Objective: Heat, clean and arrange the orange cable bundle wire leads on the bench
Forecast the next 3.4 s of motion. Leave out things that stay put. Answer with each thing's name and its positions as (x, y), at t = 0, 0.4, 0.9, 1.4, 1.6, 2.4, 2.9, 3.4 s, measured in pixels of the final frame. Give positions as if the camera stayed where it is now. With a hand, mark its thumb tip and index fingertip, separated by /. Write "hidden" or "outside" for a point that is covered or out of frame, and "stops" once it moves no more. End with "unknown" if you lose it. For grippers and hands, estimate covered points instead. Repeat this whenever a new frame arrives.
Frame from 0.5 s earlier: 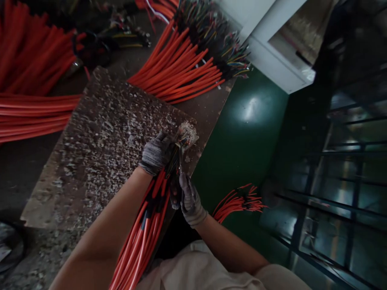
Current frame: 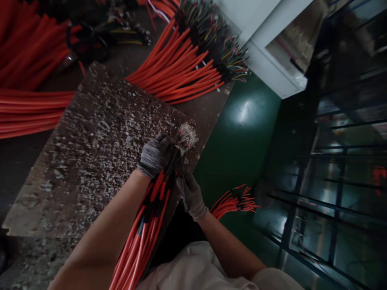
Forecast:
bundle of orange cables with wire leads: (148, 216) (150, 212) (149, 209) (153, 205) (152, 209) (149, 208) (155, 205) (159, 202)
metal scissors with dark handles: (182, 171) (185, 162) (182, 164) (181, 161) (180, 160) (198, 128) (184, 152) (222, 121)
left hand: (173, 144)/(174, 144) (168, 136)/(168, 138) (164, 136)/(164, 138) (175, 135)/(178, 135) (174, 132)/(177, 133) (179, 134)/(175, 134) (175, 128)/(178, 128) (176, 121)/(175, 125)
right hand: (178, 179)/(177, 176) (178, 179)/(182, 178) (188, 170)/(178, 182) unknown

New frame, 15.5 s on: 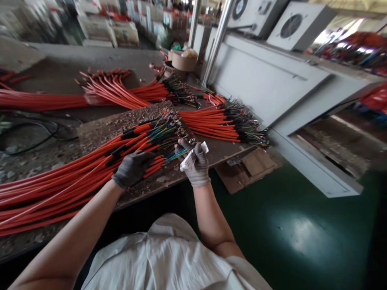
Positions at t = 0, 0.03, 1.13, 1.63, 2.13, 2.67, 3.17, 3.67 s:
bundle of orange cables with wire leads: (97, 168) (97, 168) (105, 157) stops
white squeeze tube: (193, 156) (193, 156) (182, 159) (180, 165) (150, 160) (166, 153) (156, 164) (146, 162)
single orange cable with ring terminals: hidden hidden (134, 165) (140, 163) (125, 155) (125, 164) (116, 162) (107, 161)
left hand: (155, 161)/(156, 161) (157, 160)/(158, 160) (169, 155)/(166, 159) (164, 141)/(161, 139) (137, 132)/(138, 132) (112, 171)/(122, 156) unknown
right hand: (199, 139)/(188, 141) (199, 139)/(188, 141) (189, 147)/(177, 150) (188, 149)/(175, 147) (148, 140)/(136, 131) (169, 139)/(157, 146) (152, 156)/(149, 159) (143, 156)/(138, 154)

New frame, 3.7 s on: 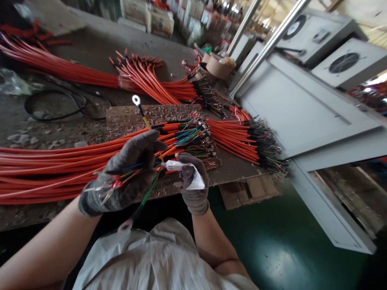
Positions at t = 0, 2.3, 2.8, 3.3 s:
white squeeze tube: (186, 171) (186, 192) (203, 195) (237, 176)
single orange cable with ring terminals: (158, 165) (166, 189) (191, 186) (188, 182)
left hand: (157, 174)/(159, 133) (200, 248)/(203, 244) (179, 172)/(178, 159) (166, 179)/(166, 168)
right hand: (185, 164)/(178, 160) (181, 191)/(175, 192) (204, 192)/(192, 180) (238, 168)/(228, 153)

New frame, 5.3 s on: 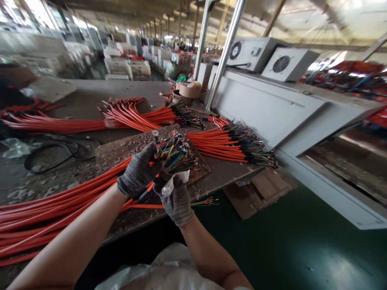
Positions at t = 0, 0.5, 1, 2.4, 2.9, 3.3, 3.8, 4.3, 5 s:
white squeeze tube: (175, 181) (170, 179) (158, 182) (176, 200) (194, 204) (214, 178) (211, 170) (206, 174) (198, 190)
single orange cable with ring terminals: hidden (142, 193) (144, 198) (162, 208) (157, 202) (162, 193) (169, 188) (174, 190) (163, 197)
right hand: (174, 174)/(160, 178) (166, 171)/(160, 176) (156, 179)/(150, 179) (172, 200)/(166, 204) (187, 199)/(182, 200) (209, 170)/(196, 163) (206, 164)/(194, 160) (207, 166)/(197, 169) (196, 183)/(187, 188)

